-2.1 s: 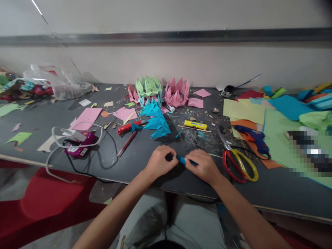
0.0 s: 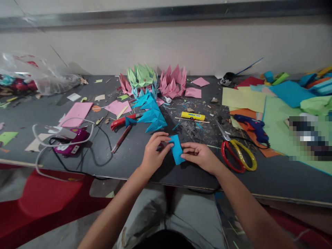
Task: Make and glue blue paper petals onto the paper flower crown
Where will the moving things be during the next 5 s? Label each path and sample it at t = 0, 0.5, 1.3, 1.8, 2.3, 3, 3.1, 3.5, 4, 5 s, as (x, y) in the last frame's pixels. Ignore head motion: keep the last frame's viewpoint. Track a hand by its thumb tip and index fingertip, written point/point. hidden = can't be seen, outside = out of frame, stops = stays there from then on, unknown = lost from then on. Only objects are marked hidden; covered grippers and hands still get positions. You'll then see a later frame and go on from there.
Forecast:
blue folded paper piece: (177, 149) (172, 148) (179, 157) (176, 158) (177, 158) (178, 158) (178, 158) (178, 159) (178, 161) (177, 162)
left hand: (172, 144)/(171, 141) (171, 144)/(170, 148) (170, 149)/(167, 152) (169, 148)/(167, 149) (171, 151)/(172, 151) (172, 154)/(174, 152) stops
right hand: (180, 157)/(177, 147) (176, 155)/(177, 149) (181, 148)/(183, 150) (180, 149)/(177, 150) (178, 150)/(176, 149) (180, 153)/(174, 151) stops

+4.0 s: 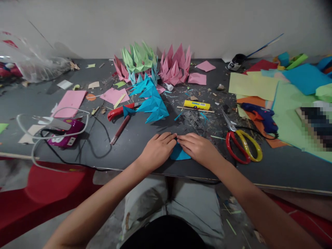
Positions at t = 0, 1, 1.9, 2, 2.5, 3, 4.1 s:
blue folded paper piece: (179, 152) (178, 153) (177, 150) (177, 149) (178, 152) (178, 140) (176, 150)
left hand: (174, 147)/(176, 144) (173, 148)/(177, 142) (171, 161)/(173, 146) (169, 163)/(171, 149) (173, 141)/(178, 135) (170, 140)/(168, 135) (170, 141)/(166, 141)
right hand: (181, 145)/(175, 143) (180, 144)/(177, 142) (179, 142)/(174, 136) (179, 142)/(174, 136) (181, 142)/(181, 131) (189, 146)/(190, 144) (179, 140)/(179, 142)

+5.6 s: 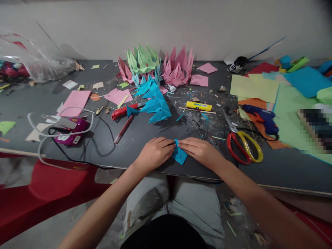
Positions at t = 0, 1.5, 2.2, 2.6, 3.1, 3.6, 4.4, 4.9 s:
left hand: (174, 151)/(175, 147) (173, 153)/(175, 150) (178, 153)/(179, 146) (178, 154)/(179, 147) (176, 161)/(178, 149) (168, 163)/(171, 156) (177, 152)/(174, 153) (171, 148)/(176, 145)
right hand: (183, 149)/(177, 146) (184, 150)/(177, 150) (180, 149)/(179, 149) (186, 151)/(186, 154) (179, 146)/(174, 140) (179, 146)/(174, 140) (186, 154)/(188, 151) (185, 148)/(185, 144)

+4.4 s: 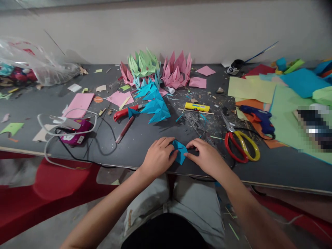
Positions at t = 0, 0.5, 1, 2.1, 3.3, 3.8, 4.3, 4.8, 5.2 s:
blue folded paper piece: (179, 151) (181, 153) (180, 143) (179, 151) (179, 150) (178, 150) (179, 150) stops
left hand: (177, 151)/(174, 152) (171, 147)/(176, 144) (172, 143)/(176, 139) (174, 150)/(173, 146) (168, 152)/(171, 152) (169, 152)/(170, 152) (171, 151)/(169, 151) (172, 152)/(173, 149) (172, 153)/(173, 149)
right hand: (186, 153)/(187, 151) (185, 147)/(185, 143) (186, 145)/(183, 136) (177, 144)/(174, 144) (181, 143)/(174, 143) (182, 145)/(175, 146) (181, 145)/(175, 146) (181, 146)/(175, 146) (183, 145)/(176, 144)

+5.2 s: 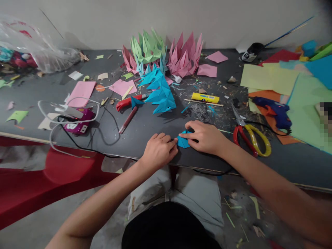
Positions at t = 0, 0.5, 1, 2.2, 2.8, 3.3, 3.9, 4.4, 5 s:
left hand: (176, 145)/(176, 141) (176, 143)/(176, 143) (178, 143)/(180, 143) (181, 145)/(181, 145) (181, 146)/(181, 144) (181, 147)/(183, 144) (178, 152)/(177, 152) (181, 156)/(182, 147) (187, 164)/(184, 147)
right hand: (187, 137)/(180, 136) (193, 135)/(187, 135) (188, 140)/(182, 140) (188, 144)/(189, 145) (192, 147)/(187, 146) (183, 139)/(187, 141) (183, 139)/(186, 141) (182, 139)/(187, 140) (183, 138)/(187, 138)

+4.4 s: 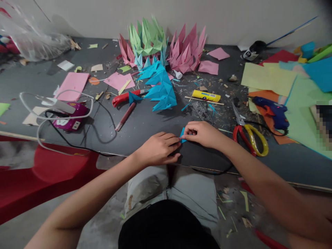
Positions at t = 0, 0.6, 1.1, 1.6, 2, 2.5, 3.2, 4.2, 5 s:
blue folded paper piece: (183, 135) (184, 133) (184, 133) (186, 133) (186, 132) (187, 140) (185, 141) (178, 143) (176, 143)
left hand: (180, 155)/(181, 146) (186, 163)/(183, 146) (191, 164)/(184, 144) (188, 160)/(185, 141) (193, 162)/(186, 139) (182, 137)/(186, 126) (180, 139)/(180, 136) (172, 141)/(175, 140) (169, 141)/(172, 141)
right hand: (181, 137)/(186, 139) (182, 136)/(186, 137) (185, 137)/(189, 136) (193, 136)/(193, 135) (192, 133)/(191, 129) (188, 135)/(186, 131) (187, 139)/(185, 136) (179, 138)/(176, 139) (182, 141)/(174, 139)

